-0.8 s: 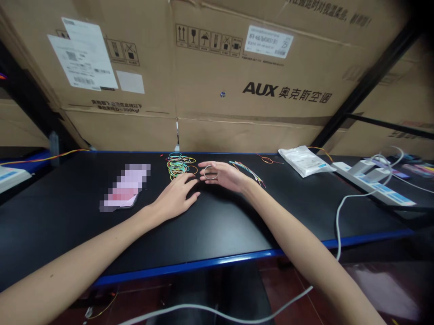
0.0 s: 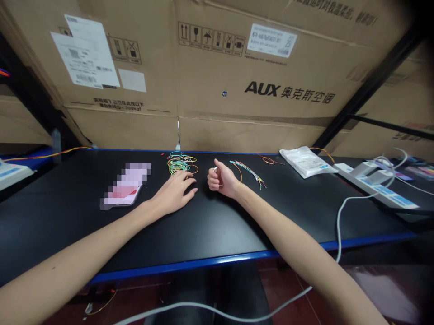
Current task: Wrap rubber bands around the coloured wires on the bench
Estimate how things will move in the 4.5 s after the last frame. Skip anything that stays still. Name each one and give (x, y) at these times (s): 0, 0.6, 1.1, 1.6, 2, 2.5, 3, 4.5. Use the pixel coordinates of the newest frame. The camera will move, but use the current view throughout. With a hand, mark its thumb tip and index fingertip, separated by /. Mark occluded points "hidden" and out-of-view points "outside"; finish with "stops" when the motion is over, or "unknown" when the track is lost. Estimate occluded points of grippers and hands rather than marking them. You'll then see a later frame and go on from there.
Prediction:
white wire loop: (216, 172) (218, 170) (219, 169) (214, 169) (203, 177) (199, 177) (188, 175) (186, 184)
left hand: (197, 190)/(198, 185) (197, 191)/(198, 186) (198, 191)/(198, 186) (190, 166)/(198, 173) (196, 175)/(208, 181) (198, 177)/(205, 181) (190, 170)/(197, 169) (183, 165)/(196, 176)
right hand: (213, 159)/(217, 175) (226, 157)/(211, 162) (228, 154)/(210, 159) (216, 154)/(203, 159) (200, 165)/(192, 170) (199, 172)/(196, 174) (204, 168)/(198, 172) (196, 177)/(192, 176)

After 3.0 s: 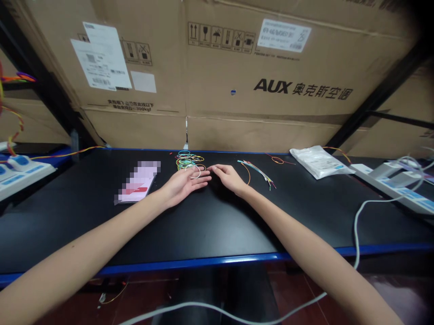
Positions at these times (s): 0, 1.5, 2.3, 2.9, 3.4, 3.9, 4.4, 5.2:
white wire loop: (197, 173) (195, 183) (204, 173) (185, 159) hidden hidden hidden hidden
short orange wire: (249, 174) (249, 174) (249, 174) (249, 174) (249, 174) (249, 174) (243, 184) hidden
left hand: (199, 168)/(205, 168) (192, 164)/(204, 175) (206, 181)/(204, 166) (190, 162)/(184, 157) (194, 169)/(192, 159) (201, 180)/(207, 178) (208, 187)/(210, 190) (221, 187)/(222, 195)
right hand: (212, 167)/(206, 171) (205, 176)/(200, 175) (210, 168)/(212, 173) (214, 173)/(214, 175) (223, 166)/(223, 168) (245, 169)/(247, 165) (227, 169)/(228, 172) (214, 161)/(209, 156)

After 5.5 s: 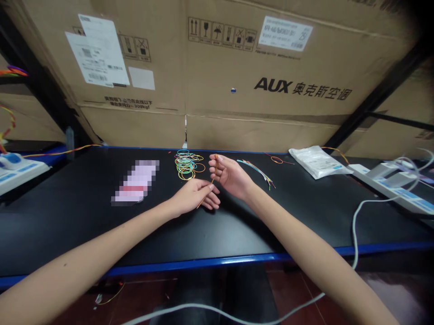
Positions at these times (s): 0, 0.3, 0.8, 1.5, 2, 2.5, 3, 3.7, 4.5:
short orange wire: (212, 182) (212, 185) (214, 183) (225, 177) (233, 183) (236, 177) (229, 162) (239, 167) (229, 163)
left hand: (220, 185)/(218, 194) (221, 189)/(220, 197) (217, 187)/(217, 193) (208, 180)/(209, 184) (218, 189)/(219, 192) (211, 176)/(219, 186) (187, 156)/(209, 165) (197, 160)/(203, 165) (199, 153)/(208, 156)
right hand: (215, 157)/(210, 158) (212, 161)/(211, 159) (215, 156)/(213, 160) (217, 154)/(212, 159) (209, 164)/(205, 168) (225, 152)/(219, 151) (227, 149)/(222, 149) (220, 153)/(216, 155) (231, 148)/(228, 147)

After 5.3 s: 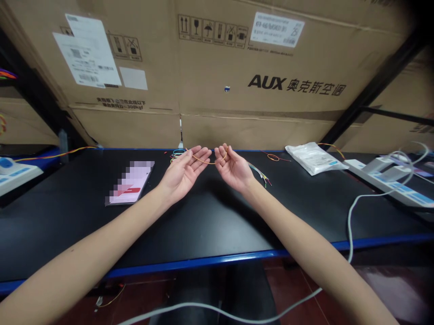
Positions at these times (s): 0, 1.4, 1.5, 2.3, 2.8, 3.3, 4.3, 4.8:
short orange wire: (210, 163) (211, 170) (211, 171) (216, 171) (208, 168) (207, 165) (213, 172) (208, 171)
left hand: (192, 151)/(200, 149) (198, 161)/(207, 154) (199, 161)/(208, 155) (211, 164)/(210, 166) (200, 153)/(198, 155) (199, 152)/(196, 154) (211, 165)/(207, 167) (206, 164)/(201, 163)
right hand: (226, 149)/(225, 145) (223, 151)/(224, 151) (224, 150)/(222, 148) (214, 156)/(210, 150) (230, 146)/(230, 142) (216, 156)/(212, 158) (219, 150)/(216, 145) (213, 161)/(207, 162)

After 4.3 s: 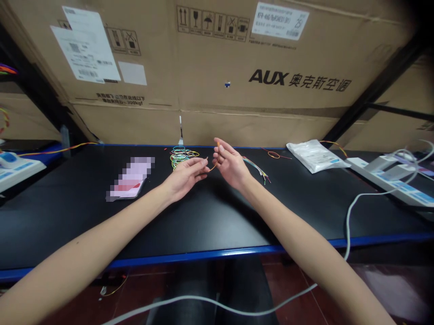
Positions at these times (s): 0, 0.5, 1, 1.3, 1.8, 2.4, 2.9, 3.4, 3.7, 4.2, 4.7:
short orange wire: (212, 169) (206, 168) (205, 170) (205, 171) (204, 172) (201, 174) (202, 174) (206, 165) (206, 167) (204, 170) (204, 172)
left hand: (209, 161)/(205, 163) (205, 160)/(200, 159) (206, 164)/(200, 166) (206, 164)/(200, 166) (206, 166)/(201, 168) (205, 164)/(200, 166) (205, 163)/(198, 165) (192, 151)/(196, 151) (198, 154)/(201, 155) (202, 162)/(199, 163) (203, 167)/(200, 168)
right hand: (218, 147)/(215, 141) (211, 157)/(205, 159) (209, 161)/(203, 163) (209, 161)/(203, 165) (209, 163)/(202, 166) (206, 165)/(202, 162) (205, 164)/(203, 164) (213, 152)/(215, 152) (215, 151)/(216, 148) (210, 160)/(207, 162) (211, 164)/(205, 167)

